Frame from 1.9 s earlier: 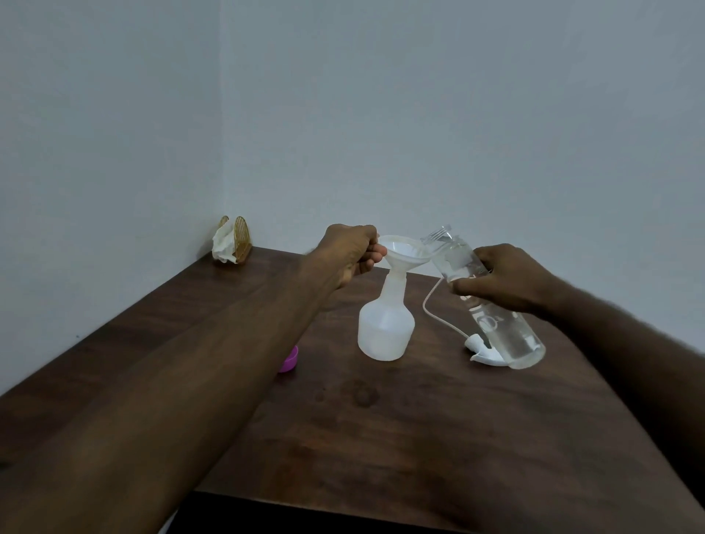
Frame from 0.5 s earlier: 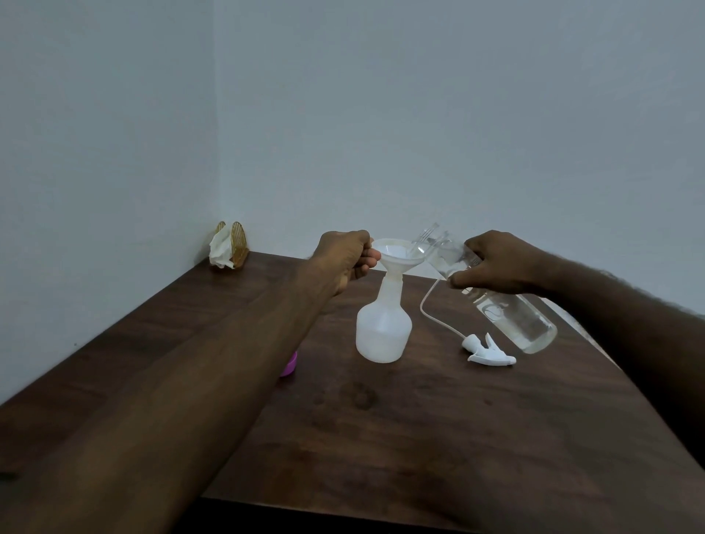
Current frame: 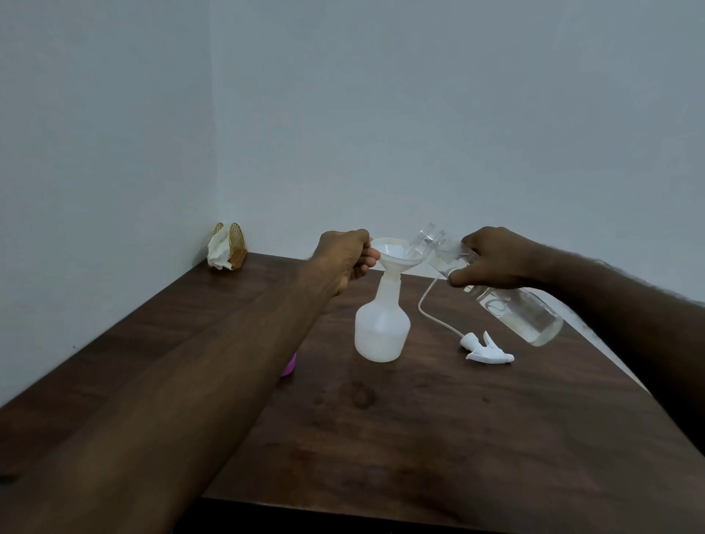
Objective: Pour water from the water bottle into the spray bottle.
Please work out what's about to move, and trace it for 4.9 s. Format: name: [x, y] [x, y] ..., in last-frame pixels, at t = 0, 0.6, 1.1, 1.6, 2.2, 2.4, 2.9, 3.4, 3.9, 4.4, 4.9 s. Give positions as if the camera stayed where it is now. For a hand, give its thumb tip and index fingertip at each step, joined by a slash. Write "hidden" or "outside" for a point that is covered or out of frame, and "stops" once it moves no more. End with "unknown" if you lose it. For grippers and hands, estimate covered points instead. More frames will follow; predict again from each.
clear water bottle: [491, 286] [490, 283] [489, 281] [491, 279] [493, 277] [493, 275] [495, 274] [498, 276] stops
right hand: [450, 279]/[476, 270] [448, 277]/[477, 264] [448, 275]/[478, 262] [448, 274]/[476, 260] [450, 274]/[473, 261] [450, 273]/[472, 260] [449, 271]/[469, 258] [450, 273]/[463, 256] stops

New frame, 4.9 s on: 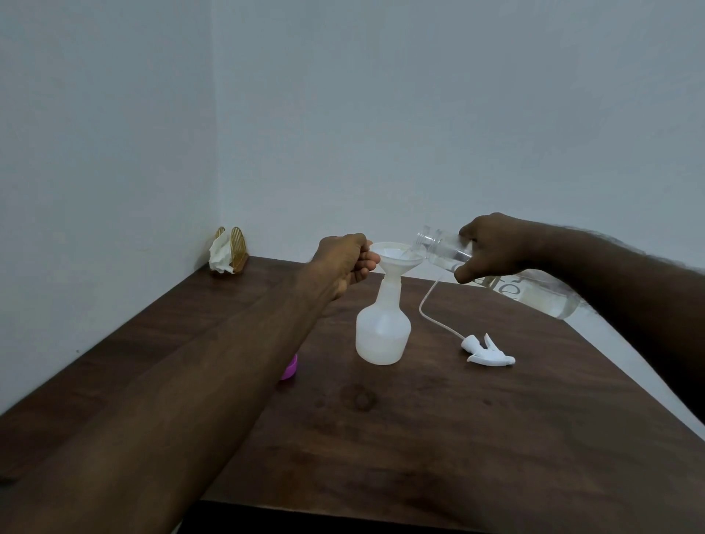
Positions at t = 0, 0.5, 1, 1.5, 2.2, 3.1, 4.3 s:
clear water bottle: [499, 273] [501, 274] [500, 272] [501, 270] [500, 267] [502, 264] [500, 256]
right hand: [451, 273]/[464, 254] [451, 274]/[464, 254] [451, 273]/[460, 251] [452, 272]/[461, 250] [452, 270]/[459, 244] [453, 269]/[458, 243] [455, 267]/[453, 232]

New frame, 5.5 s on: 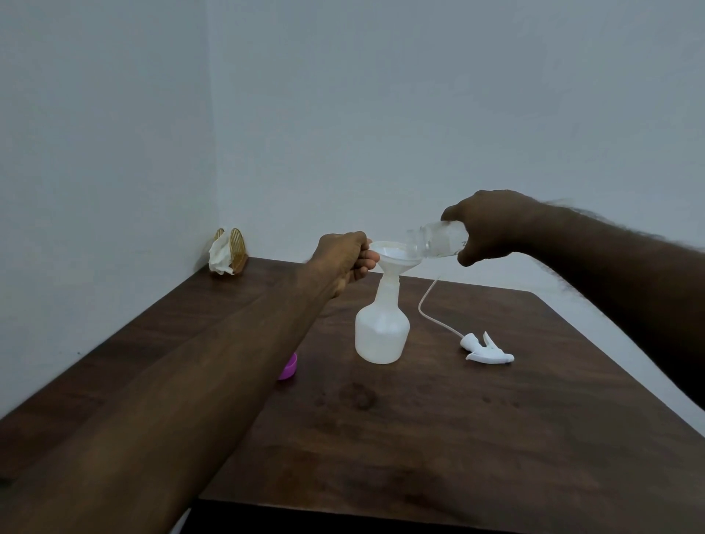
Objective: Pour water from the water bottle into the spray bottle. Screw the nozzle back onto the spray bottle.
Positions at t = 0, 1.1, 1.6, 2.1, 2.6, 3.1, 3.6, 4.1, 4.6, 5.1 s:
clear water bottle: [485, 237] [460, 199] [466, 195] [475, 201] [473, 202] [477, 201] [459, 260] [385, 306] [332, 319] [324, 317]
purple bottle cap: [287, 367] [287, 367] [287, 367] [287, 367] [287, 367] [287, 367] [287, 367] [287, 367] [282, 332] [316, 237]
white plastic funnel: [394, 258] [391, 256] [391, 258] [394, 257] [392, 258] [393, 259] [391, 260] [371, 286] stops
left hand: [360, 248]/[370, 246] [358, 247]/[369, 246] [357, 249]/[368, 246] [357, 251]/[367, 248] [355, 250]/[367, 248] [356, 250]/[367, 248] [360, 241]/[364, 250] [315, 306]/[303, 313] [307, 336]/[288, 325] [337, 222]/[313, 214]
right hand: [459, 254]/[442, 221] [444, 219]/[414, 203] [452, 213]/[422, 200] [461, 221]/[434, 199] [463, 224]/[435, 200] [469, 222]/[438, 200] [431, 256]/[453, 230] [362, 300]/[393, 283] [308, 315]/[341, 298] [295, 308]/[330, 289]

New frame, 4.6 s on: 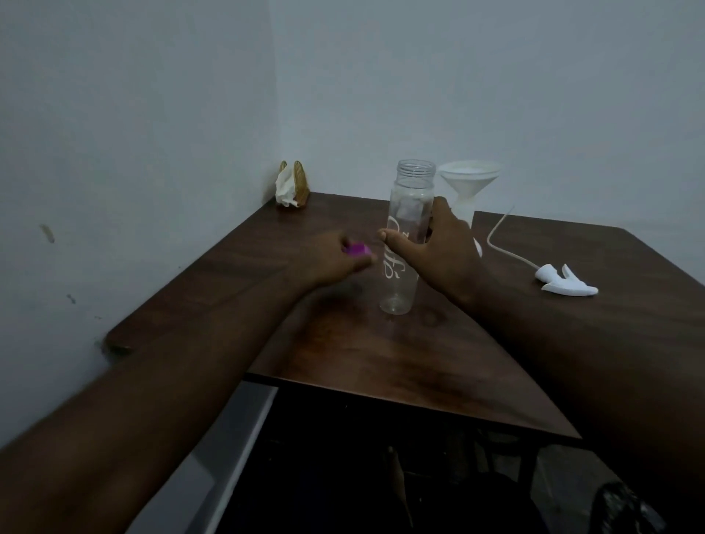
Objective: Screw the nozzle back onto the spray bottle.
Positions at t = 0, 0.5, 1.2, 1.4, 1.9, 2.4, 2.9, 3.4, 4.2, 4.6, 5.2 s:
clear water bottle: [405, 237] [397, 236] [388, 236] [387, 236] [387, 236] [388, 236] [387, 237] [383, 241] [383, 239] [368, 214] [360, 173]
purple bottle cap: [356, 249] [400, 137] [399, 165] [398, 167] [396, 168] [398, 169] [398, 169] [396, 166] [390, 170] [373, 155] [362, 129]
left hand: [377, 257]/[357, 249] [417, 128]/[388, 123] [408, 170]/[395, 153] [373, 171]/[385, 150] [359, 165]/[353, 147] [381, 158]/[355, 142] [391, 169]/[363, 142] [422, 167]/[397, 147] [415, 168]/[391, 153] [349, 220]/[359, 240] [343, 213]/[338, 206]
right hand: [382, 231]/[414, 217] [369, 225]/[402, 208] [362, 220]/[400, 204] [365, 220]/[399, 202] [366, 221]/[402, 204] [365, 221]/[403, 202] [363, 222]/[402, 202] [365, 250]/[385, 236] [361, 249]/[386, 231] [353, 234]/[377, 216] [345, 190]/[369, 180]

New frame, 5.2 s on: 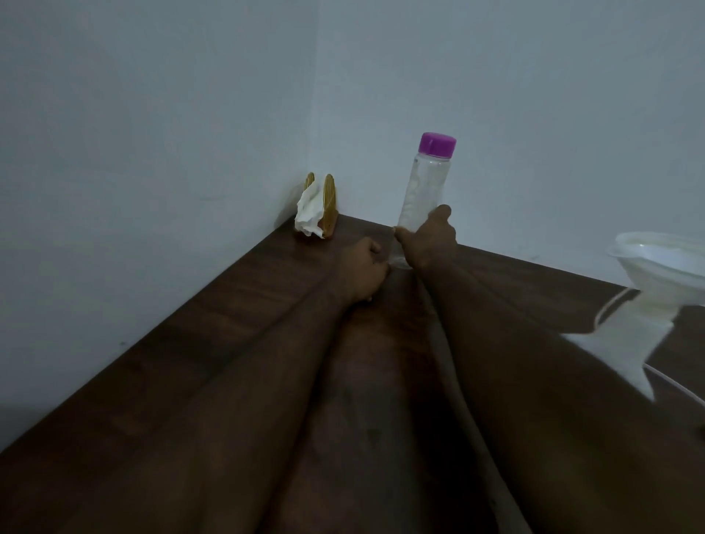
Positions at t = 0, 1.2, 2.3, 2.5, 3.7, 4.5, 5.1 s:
clear water bottle: [421, 206] [431, 193] stops
white plastic funnel: [668, 270] [668, 270] [668, 270] [679, 265] outside [704, 237] [688, 250]
left hand: [390, 261]/[381, 248] [431, 303]/[426, 309] outside outside/[682, 371] [658, 395]/[582, 326] [651, 396]/[578, 329] [651, 396]/[575, 331]
right hand: [395, 227]/[430, 216] [437, 283]/[426, 292] outside outside outside outside outside

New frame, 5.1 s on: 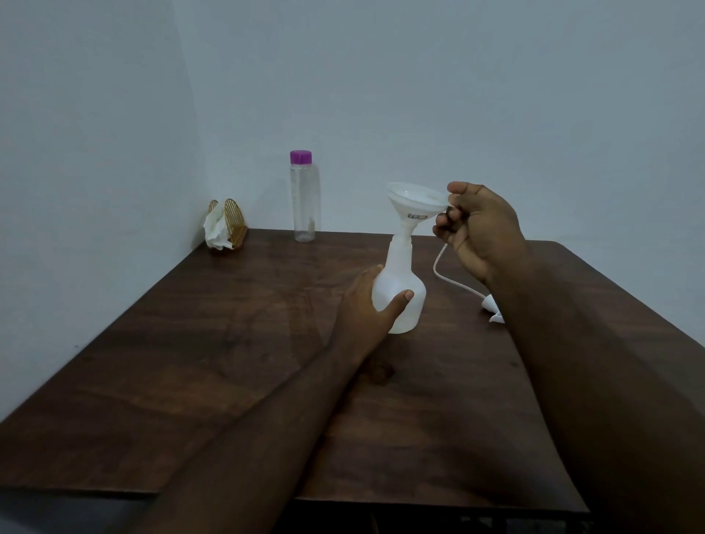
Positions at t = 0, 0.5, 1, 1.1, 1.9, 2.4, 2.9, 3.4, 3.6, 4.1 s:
white plastic funnel: [415, 205] [412, 199] [399, 208] [404, 209] [424, 203] [433, 203] [432, 202] [432, 209] [437, 202] [435, 203]
right hand: [454, 203]/[448, 188] [450, 200]/[441, 185] [436, 201]/[427, 183] [440, 206]/[430, 189] [455, 212]/[454, 194] [462, 216]/[464, 200] [463, 214]/[466, 197] [464, 221]/[462, 205] [468, 217]/[468, 201] [468, 215]/[467, 204]

